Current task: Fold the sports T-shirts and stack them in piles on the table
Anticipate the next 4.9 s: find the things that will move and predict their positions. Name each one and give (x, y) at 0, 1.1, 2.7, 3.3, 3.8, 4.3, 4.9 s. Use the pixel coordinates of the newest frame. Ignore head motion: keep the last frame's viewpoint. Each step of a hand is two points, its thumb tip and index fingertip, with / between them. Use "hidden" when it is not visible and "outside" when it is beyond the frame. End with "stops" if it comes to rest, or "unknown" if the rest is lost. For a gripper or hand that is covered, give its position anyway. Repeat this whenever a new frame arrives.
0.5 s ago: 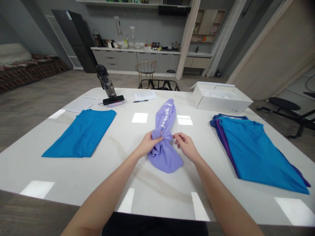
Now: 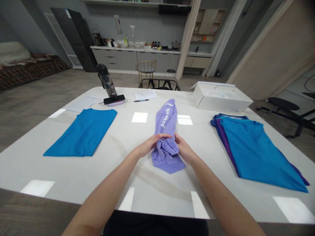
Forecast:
lavender sports T-shirt: (166, 135) (151, 139) (147, 136) (150, 132) (154, 133) (159, 133) (165, 131)
left hand: (164, 135)/(172, 137) (153, 127)/(152, 118) (131, 110)/(130, 111) (125, 112)/(125, 106) (146, 121)/(141, 116) (145, 117)/(142, 115) (141, 110)/(136, 108)
right hand: (167, 143)/(167, 138) (164, 115)/(162, 113) (151, 123)/(149, 122) (158, 118)/(160, 116) (186, 114)/(188, 114) (175, 116)/(175, 115) (193, 112)/(195, 111)

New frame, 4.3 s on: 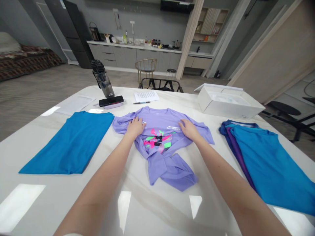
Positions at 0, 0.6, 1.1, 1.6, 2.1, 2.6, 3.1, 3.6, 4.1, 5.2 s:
lavender sports T-shirt: (162, 141) (168, 138) (169, 138) (169, 137) (169, 137) (170, 134) (170, 137) (170, 146) (168, 173) (174, 174)
left hand: (146, 123)/(143, 120) (142, 115)/(136, 111) (148, 116)/(145, 111) (151, 111)/(148, 107) (159, 111)/(154, 106) (170, 126)/(169, 120) (178, 169)/(176, 156) (151, 173)/(159, 173) (142, 220)/(141, 214) (139, 221)/(133, 212)
right hand: (180, 123)/(180, 121) (199, 117)/(200, 116) (183, 118)/(186, 114) (183, 114)/(187, 111) (170, 113)/(171, 109) (169, 122)/(168, 117) (178, 152)/(176, 148) (199, 178)/(191, 169) (196, 230)/(193, 220) (227, 228)/(230, 217)

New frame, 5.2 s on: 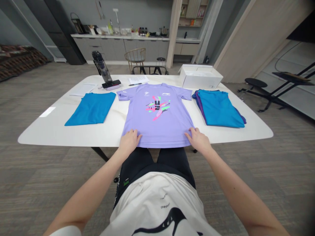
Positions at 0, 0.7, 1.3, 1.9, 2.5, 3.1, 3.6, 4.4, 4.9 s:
left hand: (141, 135)/(137, 135) (147, 128)/(146, 122) (149, 119)/(148, 112) (148, 105)/(146, 100) (158, 91)/(156, 89) (171, 85)/(171, 86) (170, 82)/(171, 83) (154, 91)/(152, 91) (146, 90)/(146, 89)
right hand: (186, 133)/(190, 132) (178, 123)/(179, 119) (174, 114)/(177, 107) (169, 102)/(172, 99) (171, 89)/(173, 89) (191, 89)/(191, 89) (180, 76)/(184, 78) (165, 88)/(164, 88) (160, 84)/(160, 83)

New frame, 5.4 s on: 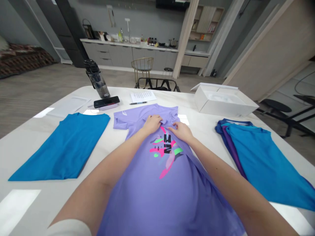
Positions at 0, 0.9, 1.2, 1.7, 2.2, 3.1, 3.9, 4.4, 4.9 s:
lavender sports T-shirt: (162, 156) (162, 162) (162, 163) (162, 170) (156, 179) (155, 173) (152, 159) (156, 159) (156, 157)
left hand: (160, 122)/(162, 122) (175, 147)/(181, 145) (182, 151)/(189, 149) (179, 157)/(187, 157) (174, 185)/(179, 184) outside/(181, 228) (150, 117)/(147, 115) (151, 111)/(151, 110) (134, 113)/(134, 112)
right hand: (169, 127)/(172, 126) (189, 158)/(186, 154) (205, 180)/(208, 179) (217, 222)/(205, 203) outside outside (176, 112)/(177, 107) (176, 108)/(174, 108) (167, 106)/(167, 104)

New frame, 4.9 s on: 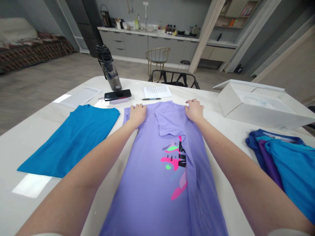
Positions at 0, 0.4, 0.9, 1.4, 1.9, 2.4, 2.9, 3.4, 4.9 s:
lavender sports T-shirt: (166, 164) (167, 162) (165, 163) (166, 163) (165, 163) (171, 166) (169, 165) (173, 178) (185, 212)
left hand: (146, 111)/(147, 110) (129, 109)/(129, 108) (145, 100)/(144, 103) (161, 109)/(164, 105) (161, 103)/(161, 102) (174, 106)/(173, 102) (172, 112)/(171, 109) (163, 138)/(160, 137) outside
right hand: (185, 106)/(185, 103) (153, 105)/(152, 103) (159, 102)/(157, 102) (173, 109)/(178, 118) (171, 110)/(170, 109) (191, 115)/(190, 115) (192, 122)/(194, 116) (176, 135)/(173, 131) (165, 215)/(161, 204)

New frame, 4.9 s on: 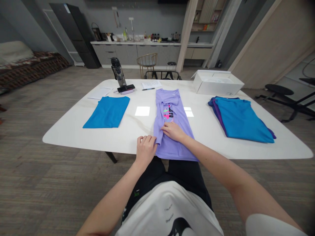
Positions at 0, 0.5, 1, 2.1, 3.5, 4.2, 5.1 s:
lavender sports T-shirt: (171, 123) (173, 122) (175, 123) (176, 121) (172, 110) (172, 106) (170, 104)
left hand: (155, 142)/(157, 140) (166, 150)/(168, 150) (161, 146)/(168, 148) (166, 139)/(167, 140) (165, 111)/(165, 110) (163, 105)/(163, 104) (161, 90)/(160, 88)
right hand: (164, 130)/(162, 129) (174, 134)/(172, 134) (180, 142)/(177, 141) (192, 140)/(191, 141) (178, 108)/(180, 112) (182, 105)/(185, 106) (177, 90)/(176, 90)

